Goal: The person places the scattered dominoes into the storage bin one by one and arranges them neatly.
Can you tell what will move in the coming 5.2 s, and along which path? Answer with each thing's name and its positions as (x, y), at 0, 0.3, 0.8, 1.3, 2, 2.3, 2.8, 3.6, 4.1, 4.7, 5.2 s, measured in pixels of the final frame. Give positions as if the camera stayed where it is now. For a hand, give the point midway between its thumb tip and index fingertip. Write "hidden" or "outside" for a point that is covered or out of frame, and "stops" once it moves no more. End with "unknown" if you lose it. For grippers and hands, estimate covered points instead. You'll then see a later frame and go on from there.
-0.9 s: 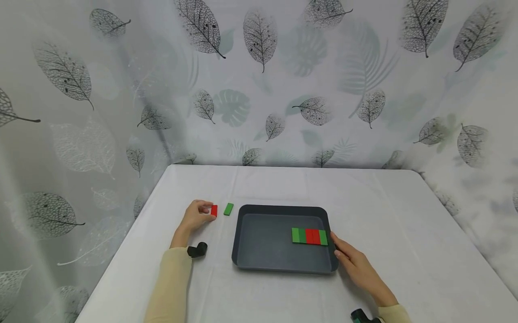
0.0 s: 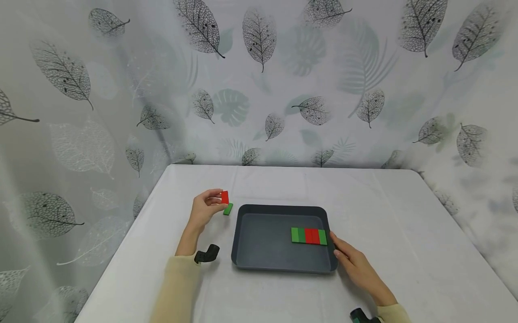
red domino: (225, 197) (242, 202) (275, 218) (284, 225) (287, 231) stops
green domino: (228, 209) (228, 209) (228, 209) (228, 209) (228, 209) (228, 209) (228, 209) (228, 209) (228, 208) (227, 206) (228, 195)
left hand: (227, 198) (245, 202) (277, 220) (287, 227) (290, 232) (291, 235) (291, 229) (231, 195) (232, 208) (228, 207) (231, 196)

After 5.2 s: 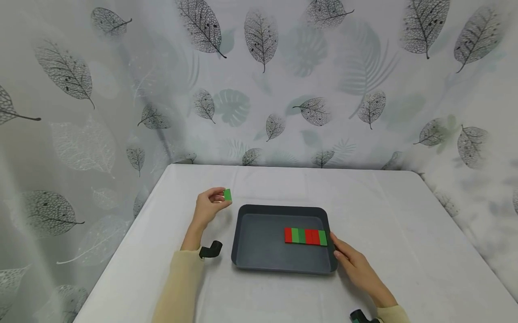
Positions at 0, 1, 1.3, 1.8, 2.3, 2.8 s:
green domino: (228, 195) (273, 220) (279, 224) (280, 231) stops
left hand: (231, 196) (275, 220) (281, 226) (282, 232) stops

